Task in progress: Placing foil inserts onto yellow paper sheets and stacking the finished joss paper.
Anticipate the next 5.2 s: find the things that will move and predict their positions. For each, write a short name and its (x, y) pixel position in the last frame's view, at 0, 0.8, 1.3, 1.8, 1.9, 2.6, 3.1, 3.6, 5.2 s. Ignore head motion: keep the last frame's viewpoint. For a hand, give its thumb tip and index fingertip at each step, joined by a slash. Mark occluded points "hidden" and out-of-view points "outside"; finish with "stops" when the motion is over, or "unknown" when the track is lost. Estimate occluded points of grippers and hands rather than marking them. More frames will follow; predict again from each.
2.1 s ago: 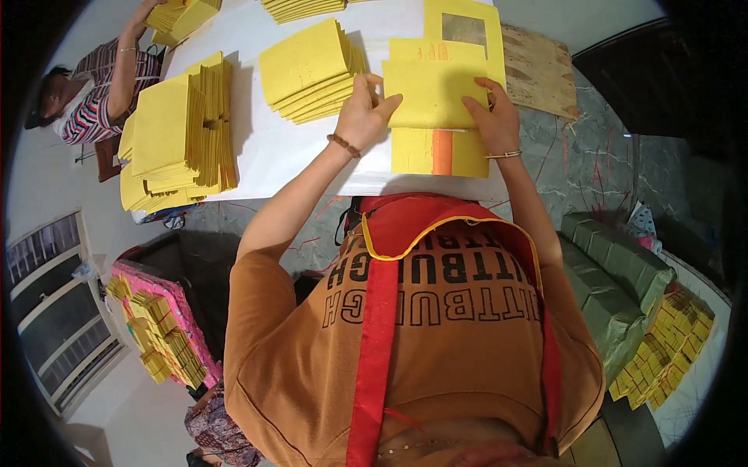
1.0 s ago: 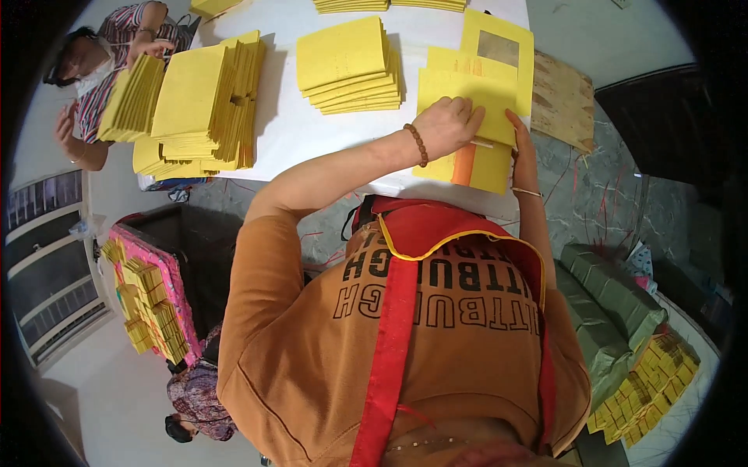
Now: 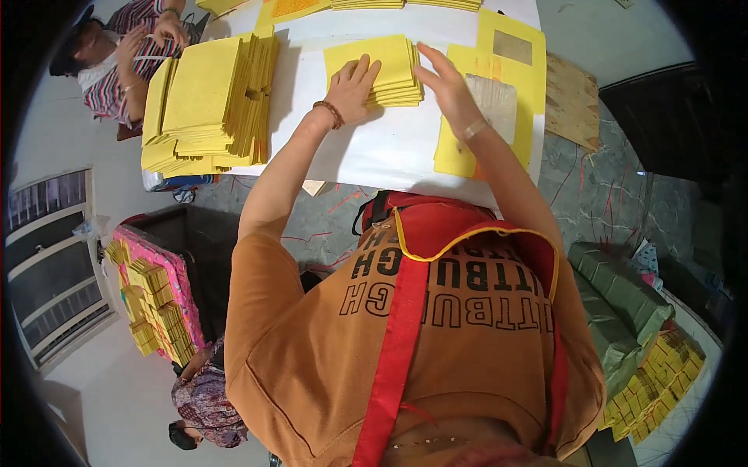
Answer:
stack of folded yellow joss paper: (376, 77) (374, 73) (341, 86) (351, 128) (354, 128) (341, 89) (338, 99) (346, 108) (355, 104)
left hand: (371, 92)/(376, 65) (354, 59)/(360, 72) (327, 96)/(329, 72) (340, 160)/(335, 101) (343, 157)/(338, 102) (347, 119)/(293, 76) (353, 147)/(314, 86) (354, 144)/(325, 88) (358, 144)/(326, 113)
right hand: (417, 70)/(416, 50) (399, 62)/(420, 46) (365, 102)/(412, 73) (366, 170)/(398, 111) (367, 163)/(393, 112) (374, 129)/(379, 109) (403, 85)/(386, 68) (405, 87)/(386, 74) (390, 105)/(380, 93)

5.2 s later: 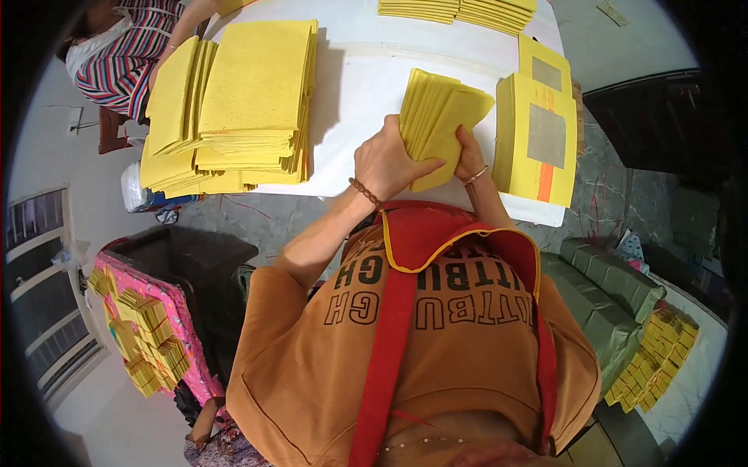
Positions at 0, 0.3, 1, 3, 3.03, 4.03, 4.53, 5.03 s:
stack of folded yellow joss paper: (442, 124) (448, 132) (464, 158) (436, 141) (435, 138) (453, 98) (427, 50) (462, 22)
left hand: (438, 165)/(398, 128) (412, 112)/(415, 108) (453, 121)/(447, 94) (427, 147)/(418, 77) (425, 152)/(416, 75) (435, 107)/(408, 38) (402, 51)/(395, 39) (445, 20)/(432, 14)

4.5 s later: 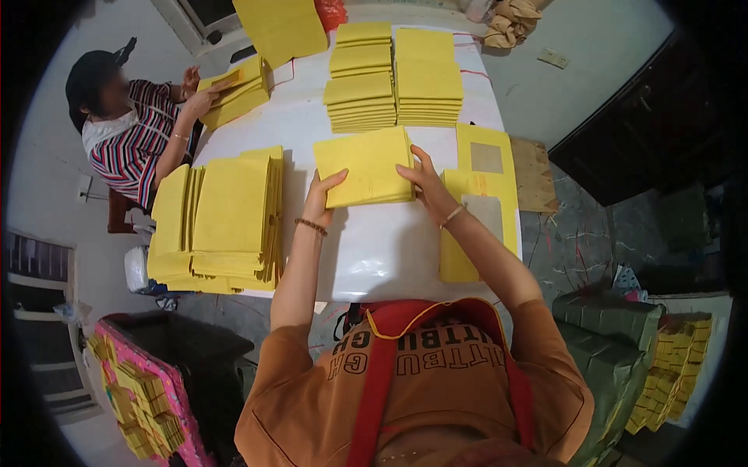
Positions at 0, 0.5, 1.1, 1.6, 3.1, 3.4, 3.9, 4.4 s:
stack of folded yellow joss paper: (365, 167) (400, 127) (433, 142) (432, 128) stops
left hand: (344, 172)/(342, 159) (383, 131)/(375, 125) (417, 135)/(417, 140) (418, 116)/(411, 126) (403, 169)/(399, 171) (421, 217)/(427, 218) (442, 216)/(447, 213) (469, 284)/(478, 264)
right hand: (398, 169)/(410, 149) (432, 124)/(427, 115) (453, 132)/(446, 139) (452, 122)/(443, 129) (520, 153)/(509, 151) (526, 221)/(511, 212) (516, 225)/(501, 213) (497, 245)/(495, 239)

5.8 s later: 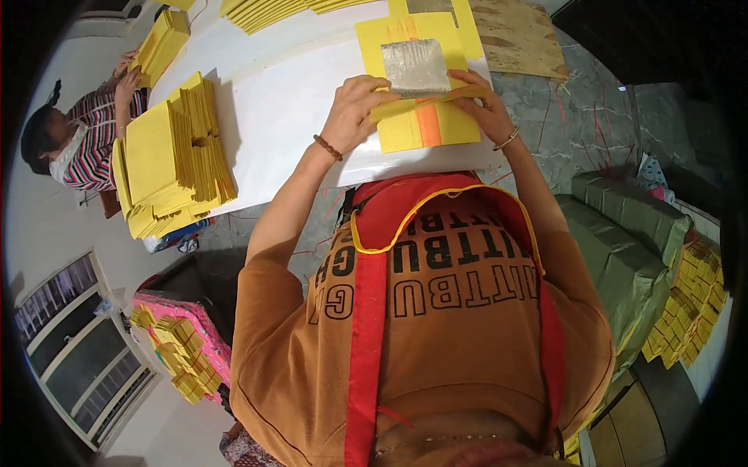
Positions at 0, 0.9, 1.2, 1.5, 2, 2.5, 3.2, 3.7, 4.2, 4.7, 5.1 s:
yellow joss paper packet: (417, 79) (417, 84) (417, 83) (416, 81) (414, 85) (408, 54) (325, 85) (317, 85) stops
left hand: (388, 116)/(398, 94) (382, 89)/(379, 97) (381, 84)/(373, 85) (439, 125)/(440, 83) (428, 125)/(428, 90) (403, 90)/(415, 60) (347, 104)/(344, 83) (391, 121)/(394, 102) (409, 133)/(406, 128) (400, 122)/(399, 122) (410, 141)/(426, 129)
right hand: (457, 105)/(450, 90) (455, 90)/(457, 71) (457, 89)/(459, 72) (456, 91)/(458, 76) (424, 140)/(434, 102) (482, 86)/(485, 57) (456, 101)/(455, 83) (450, 114)/(447, 97) (465, 94)/(453, 99) (470, 97)/(453, 97) (456, 117)/(450, 99)

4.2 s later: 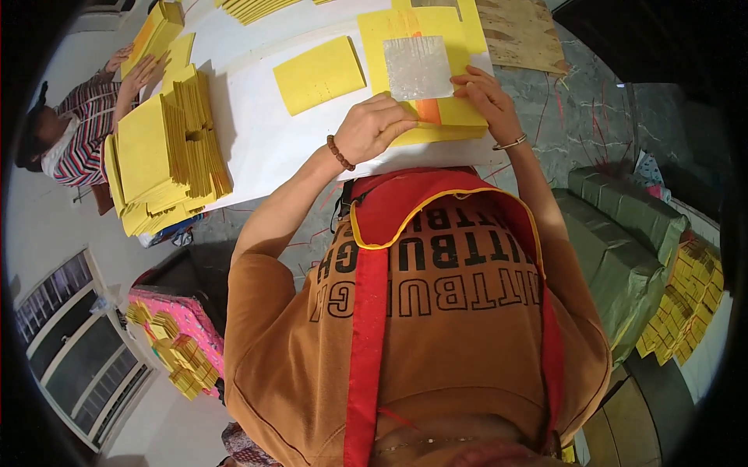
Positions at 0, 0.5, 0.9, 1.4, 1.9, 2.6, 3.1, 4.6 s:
yellow joss paper packet: (420, 72) (417, 69) (417, 69) (417, 69) (417, 63) (421, 75) (420, 72) (400, 49)
left hand: (411, 127)/(409, 121) (402, 115)/(401, 115) (412, 136)/(429, 123) (412, 134)/(419, 116) (388, 111)/(400, 85) (383, 81)/(372, 94) (383, 76)/(372, 74) (385, 78)/(395, 47)
right hand: (469, 89)/(456, 93) (474, 91)/(457, 90) (459, 111)/(453, 93) (464, 108)/(454, 89) (462, 102)/(459, 86) (452, 88)/(458, 65) (451, 82)/(462, 57) (494, 78)/(480, 65)

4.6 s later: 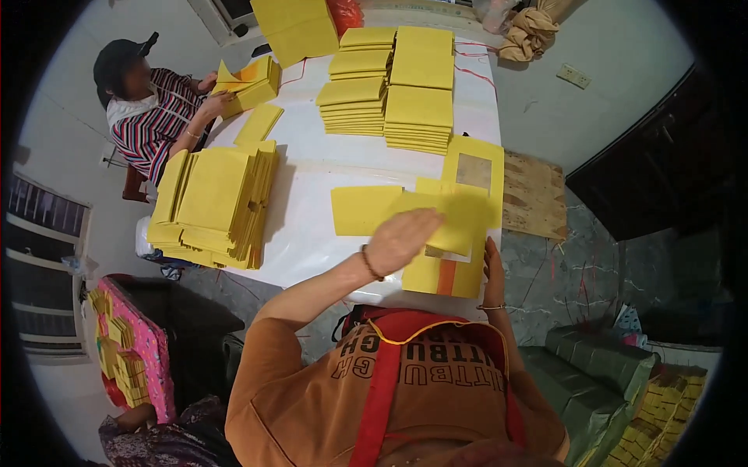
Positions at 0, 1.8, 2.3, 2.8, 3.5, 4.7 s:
yellow joss paper packet: (441, 222) (368, 204) stops
left hand: (423, 240)/(438, 220) (377, 239)/(389, 223) stops
right hand: (498, 252)/(491, 238) (429, 108)/(416, 125) (439, 119)/(430, 152) (438, 108)/(428, 136) (437, 100)/(423, 126) (438, 84)/(427, 87)

